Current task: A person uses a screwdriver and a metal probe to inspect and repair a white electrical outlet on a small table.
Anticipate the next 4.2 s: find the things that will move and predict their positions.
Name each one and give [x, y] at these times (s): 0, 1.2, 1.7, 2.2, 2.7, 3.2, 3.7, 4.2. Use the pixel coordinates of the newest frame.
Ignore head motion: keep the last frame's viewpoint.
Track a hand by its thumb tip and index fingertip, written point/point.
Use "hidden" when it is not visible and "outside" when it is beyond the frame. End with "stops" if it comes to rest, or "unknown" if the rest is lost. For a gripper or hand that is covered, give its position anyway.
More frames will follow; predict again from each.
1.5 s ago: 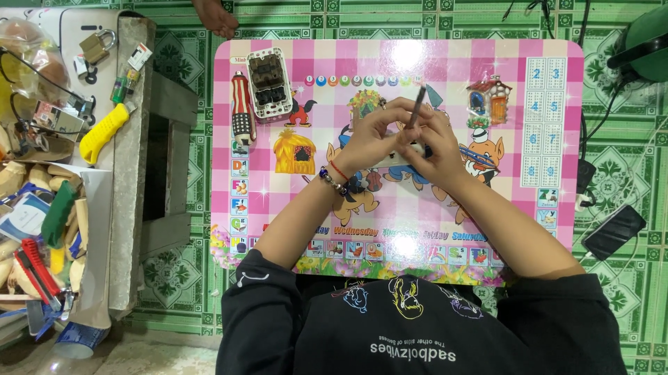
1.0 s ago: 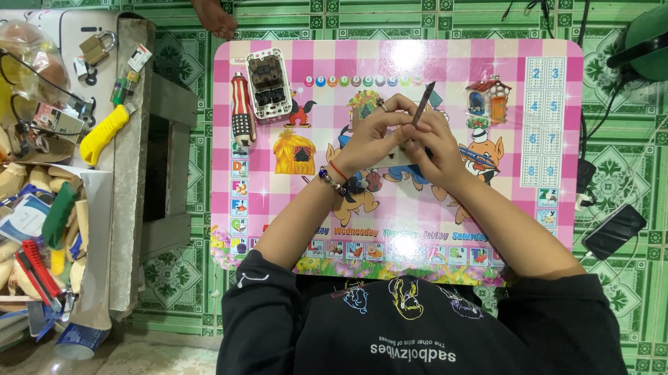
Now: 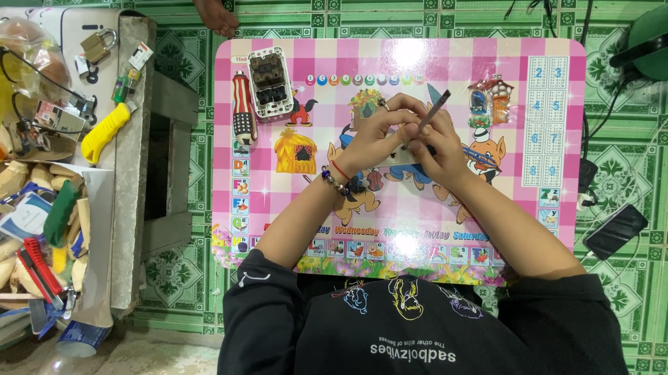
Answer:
thin metal screwdriver: [431, 115] [427, 112] [418, 122] [425, 121] [426, 124] [427, 120] [429, 122] [432, 126]
left hand: [418, 126]/[424, 135] [419, 131]/[429, 136] [423, 138]/[423, 137] [422, 138]/[423, 138] [417, 132]/[428, 138] [418, 128]/[430, 139] [423, 136]/[424, 132] [422, 141]/[430, 130]
right hand: [408, 141]/[404, 135] [399, 142]/[410, 135] [400, 153]/[402, 140] [407, 156]/[407, 147] [405, 148]/[408, 142] [408, 143]/[407, 144] stops

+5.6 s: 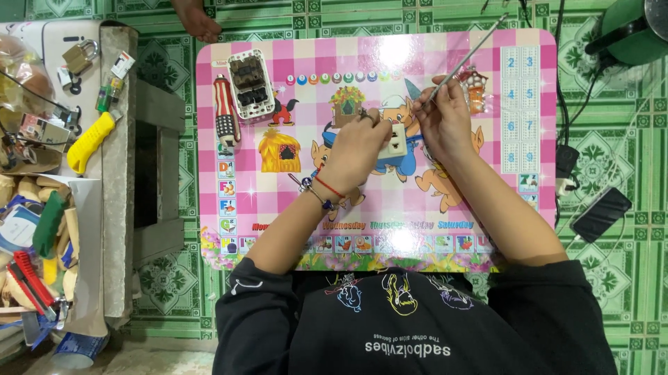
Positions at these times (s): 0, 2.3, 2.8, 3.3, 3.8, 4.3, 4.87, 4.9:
thin metal screwdriver: [459, 65] hidden hidden hidden [593, 208] [464, 125] [441, 123] [441, 124]
white outlet cover: [382, 142] [380, 139] [348, 109] [386, 136] [384, 137] [376, 140] stops
small screw: hidden [309, 109] [309, 109] [309, 109] [309, 109] [309, 109] [334, 116] [336, 116]
left hand: [387, 138]/[383, 138] [390, 161]/[379, 120] [361, 120]/[349, 89] [407, 150]/[390, 117] [397, 152]/[388, 117] [369, 125]/[363, 104] [328, 111]/[325, 112] [334, 112]/[330, 113]

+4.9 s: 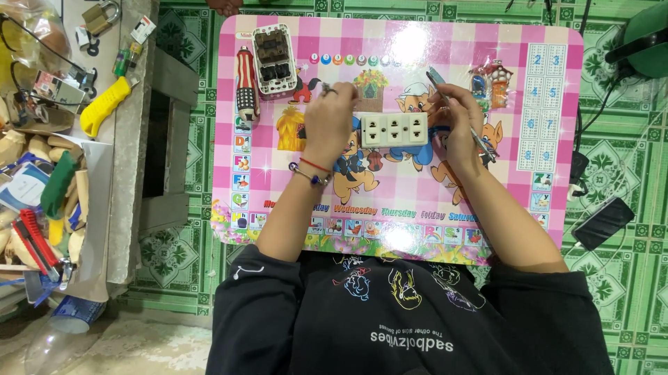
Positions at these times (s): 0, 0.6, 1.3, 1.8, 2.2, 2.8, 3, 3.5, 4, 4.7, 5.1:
thin metal screwdriver: [464, 119] [458, 119] [458, 119] [456, 119] [457, 119] [491, 100] [473, 106] [451, 120] [432, 91] [442, 109] [439, 107]
white outlet cover: [395, 129] [398, 128] [399, 129] [398, 129] [398, 129] [397, 137] [397, 140] [395, 142] [392, 147] stops
left hand: [357, 96]/[353, 96] [403, 122]/[412, 122] [406, 125]/[411, 129] [410, 127]/[415, 130] [406, 127]/[408, 129] [397, 160]/[411, 112] [396, 163]/[410, 123] [402, 164]/[409, 122] [432, 121]/[438, 118] [432, 125]/[436, 117] [430, 123]/[432, 123]
right hand: [454, 98]/[438, 85] [449, 100]/[433, 88] [449, 101]/[434, 89] [447, 100]/[432, 88] [448, 100]/[433, 89] [458, 102]/[439, 109] [436, 120]/[424, 128] [412, 127]/[418, 130] [404, 125]/[406, 128] [405, 127]/[410, 124] [407, 131]/[411, 127]

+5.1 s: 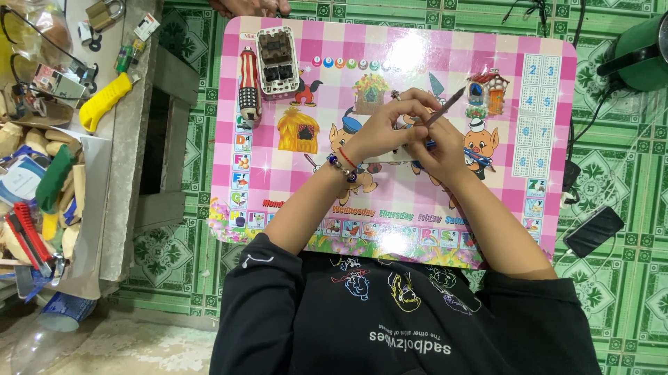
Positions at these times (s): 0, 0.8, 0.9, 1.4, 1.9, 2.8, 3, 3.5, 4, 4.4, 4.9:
right hand: [406, 136]/[410, 132] [405, 135]/[410, 130] [410, 136]/[412, 132] [407, 136]/[407, 131] [408, 134]/[406, 124] [401, 127]/[401, 122] [400, 131]/[404, 118] [404, 128]/[405, 125] [408, 130]/[408, 129] [406, 129]/[404, 122] [418, 131]/[407, 123]

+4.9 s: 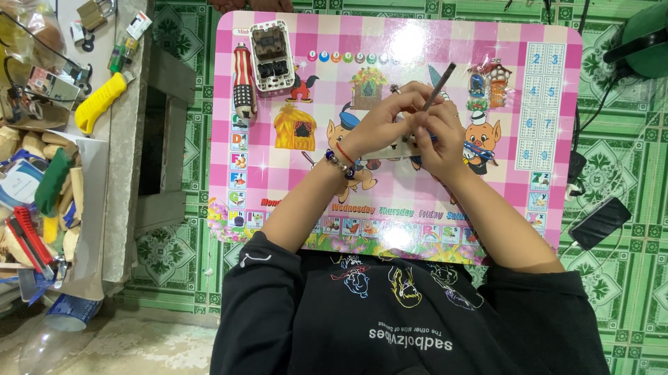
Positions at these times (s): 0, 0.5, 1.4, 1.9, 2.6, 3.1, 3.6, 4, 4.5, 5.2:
thin metal screwdriver: [432, 97] [431, 92] [438, 99] [433, 102] [426, 103] [429, 112] [434, 119] [429, 111] [431, 113] [425, 112]
left hand: [426, 115]/[427, 124] [429, 114]/[442, 105] [428, 116]/[436, 126] [423, 108]/[438, 125] [428, 120]/[423, 125] [424, 119]/[428, 129] [426, 116]/[429, 127] [430, 131]/[424, 125] [425, 123]/[425, 129] [418, 111]/[429, 131]
right hand: [418, 126]/[407, 118] [417, 124]/[407, 113] [401, 122]/[407, 113] [402, 126]/[405, 114] [408, 138]/[409, 135] [408, 135]/[425, 144] [412, 137]/[414, 141] [410, 140]/[418, 146] [411, 136]/[420, 147] [409, 133]/[413, 147]

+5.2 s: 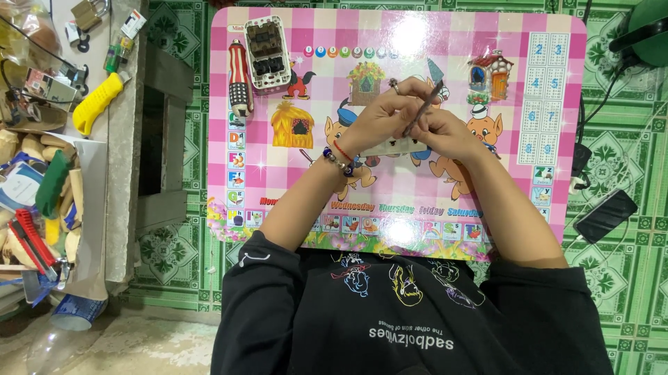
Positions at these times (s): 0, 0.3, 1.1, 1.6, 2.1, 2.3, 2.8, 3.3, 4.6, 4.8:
thin metal screwdriver: [423, 108] [423, 102] [425, 106] [429, 100] [425, 106] [421, 97] [422, 94] [426, 99] [446, 65] [463, 55]
left hand: [415, 107]/[426, 127] [411, 103]/[425, 120] [426, 125]/[422, 124] [423, 112]/[423, 115] [424, 124]/[433, 118] [413, 103]/[423, 120] [410, 102]/[426, 116] [417, 109]/[429, 108] [413, 95]/[427, 78] [417, 118]/[409, 112]
right hand: [406, 130]/[411, 143] [406, 133]/[408, 138] [409, 135]/[417, 143] [406, 137]/[406, 136] [406, 135]/[409, 137] [406, 131]/[409, 140] [413, 130]/[409, 136] [409, 130]/[405, 137] [428, 103]/[414, 107] [437, 91]/[423, 94]

